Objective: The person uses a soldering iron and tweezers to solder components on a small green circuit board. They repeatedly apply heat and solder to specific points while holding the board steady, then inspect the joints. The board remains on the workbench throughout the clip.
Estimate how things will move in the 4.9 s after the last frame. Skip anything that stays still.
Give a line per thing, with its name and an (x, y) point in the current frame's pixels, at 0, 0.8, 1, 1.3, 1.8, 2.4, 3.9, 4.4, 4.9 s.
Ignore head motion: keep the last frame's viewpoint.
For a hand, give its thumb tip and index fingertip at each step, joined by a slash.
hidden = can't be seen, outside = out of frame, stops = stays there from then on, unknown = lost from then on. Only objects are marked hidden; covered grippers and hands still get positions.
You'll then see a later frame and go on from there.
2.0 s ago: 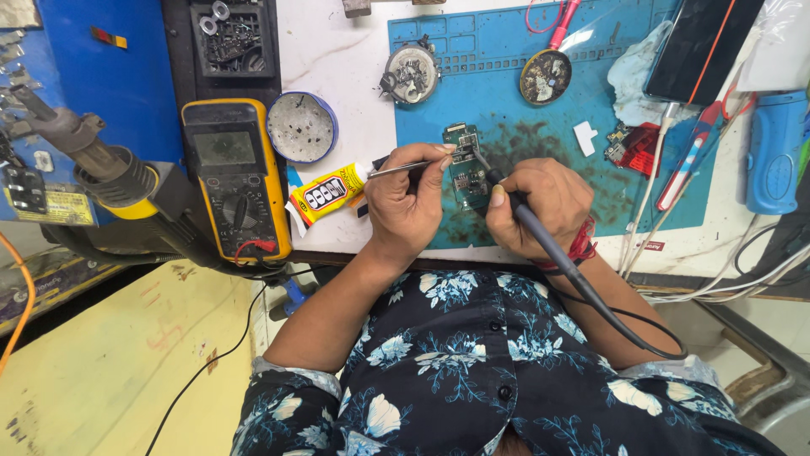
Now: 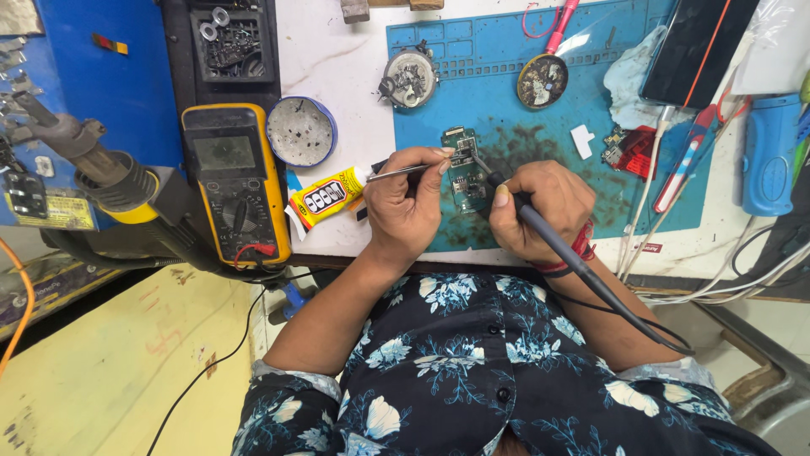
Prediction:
soldering iron with gray handle: (533, 220) (536, 216) (538, 215) (538, 216) (535, 214) (533, 217) (492, 172) (492, 173) (580, 189)
metal tweezers: (405, 171) (405, 172) (405, 171) (406, 172) (405, 172) (405, 172) (377, 142) (375, 134) (417, 147)
small green circuit board: (464, 171) (464, 171) (464, 171) (464, 171) (464, 171) (464, 171) (462, 149) (448, 146) (469, 154)
left hand: (443, 163)/(437, 155) (443, 164)/(438, 155) (443, 164)/(438, 155) (442, 164)/(439, 155) (444, 163)/(439, 154) (443, 164)/(439, 155) (406, 138)/(393, 128) (404, 130)/(391, 122) (451, 146)/(445, 142)
right hand: (500, 185)/(515, 186) (505, 185)/(517, 187) (505, 183)/(518, 187) (505, 183)/(519, 186) (502, 182)/(517, 185) (500, 185)/(516, 184) (458, 174)/(475, 132) (469, 161)/(476, 135) (541, 166)/(539, 156)

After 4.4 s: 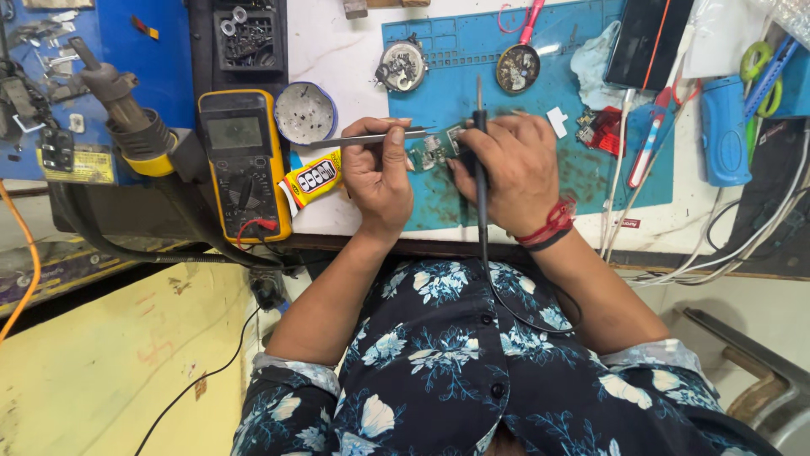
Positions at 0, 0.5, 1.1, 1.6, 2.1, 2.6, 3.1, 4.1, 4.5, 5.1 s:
soldering iron with gray handle: (481, 171) (562, 182) (550, 200) stops
metal tweezers: (372, 138) (411, 148) (413, 159) stops
small green circuit board: (439, 147) (459, 154) stops
left hand: (399, 133)/(387, 127) (442, 146)/(436, 143) (447, 159)/(442, 157) stops
right hand: (459, 161)/(464, 135) (525, 162)/(523, 154) (509, 178)/(514, 176) stops

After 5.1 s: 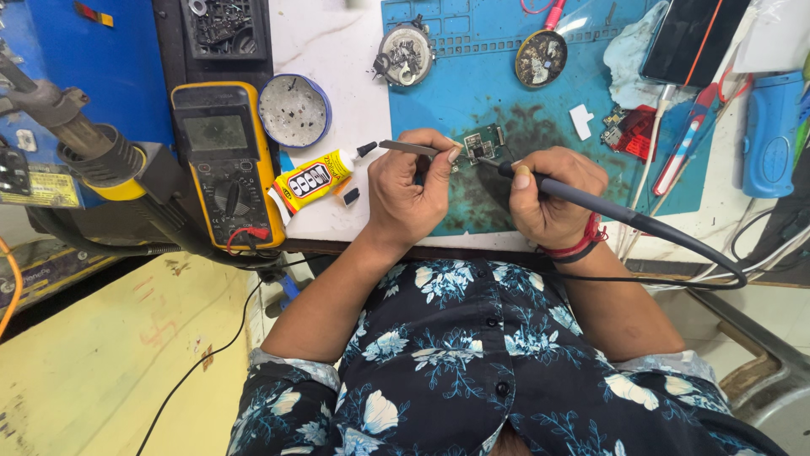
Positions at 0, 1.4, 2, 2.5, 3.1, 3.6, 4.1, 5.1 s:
right hand: (520, 166)/(526, 167) (524, 166)/(545, 153) (517, 175)/(529, 176) stops

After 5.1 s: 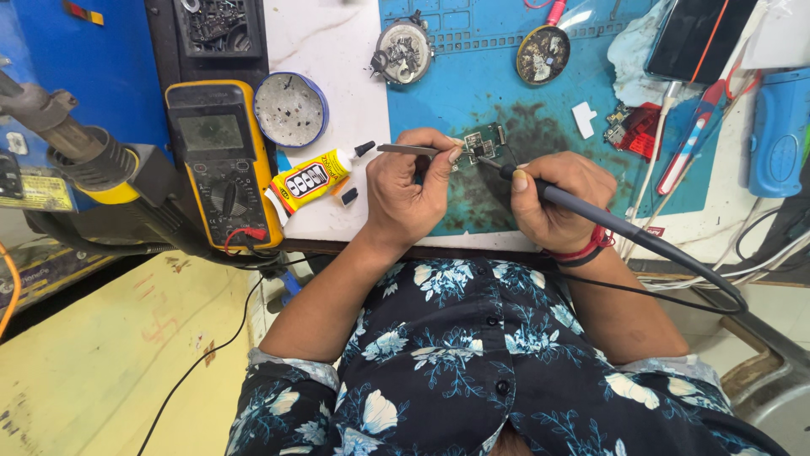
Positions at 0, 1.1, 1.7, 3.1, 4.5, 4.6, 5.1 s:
soldering iron with gray handle: (559, 198) (559, 198) (558, 199) (560, 200) (563, 169) (538, 169) (519, 138)
metal tweezers: (415, 151) (415, 151) (414, 151) (416, 151) (407, 128) (403, 132) (256, 136)
left hand: (455, 148)/(449, 145) (455, 148)/(449, 145) (454, 148)/(449, 145) (454, 149)/(449, 145) (446, 125)/(438, 119) (442, 128)/(433, 121) (299, 115)/(286, 110)
right hand: (516, 168)/(530, 173) (516, 169)/(531, 172) (516, 169)/(531, 173) (517, 169)/(531, 174) (522, 135)/(528, 123) (509, 128)/(508, 112) (488, 128)/(500, 92)

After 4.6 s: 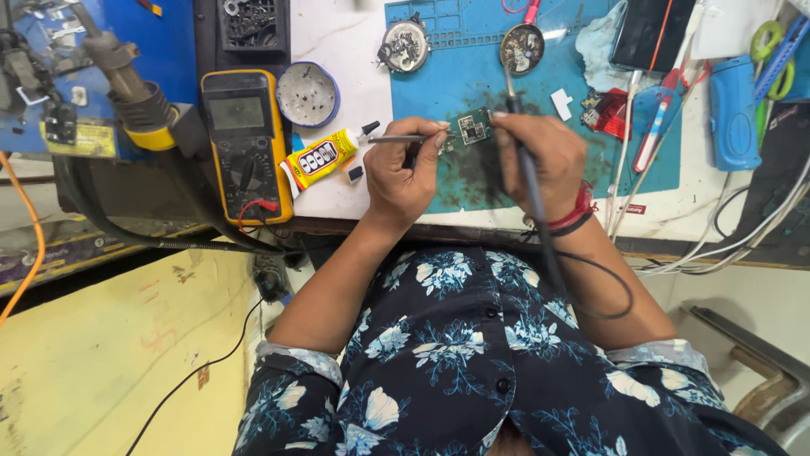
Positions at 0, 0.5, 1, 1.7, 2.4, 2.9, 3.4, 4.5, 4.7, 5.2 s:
soldering iron with gray handle: (528, 168) (509, 142) (508, 147) (564, 152) (556, 184) (552, 188) stops
metal tweezers: (405, 138) (273, 137) (278, 109) (320, 131) (410, 149) stops
left hand: (440, 135)/(432, 128) (312, 121)/(301, 115) (305, 94)/(300, 92) (361, 123)/(348, 118) (445, 147)/(438, 142) stops
right hand: (500, 134)/(498, 117) (481, 136)/(490, 99) (480, 143)/(491, 107) (523, 136)/(533, 119) (514, 162)/(519, 167) (505, 168)/(512, 169) stops

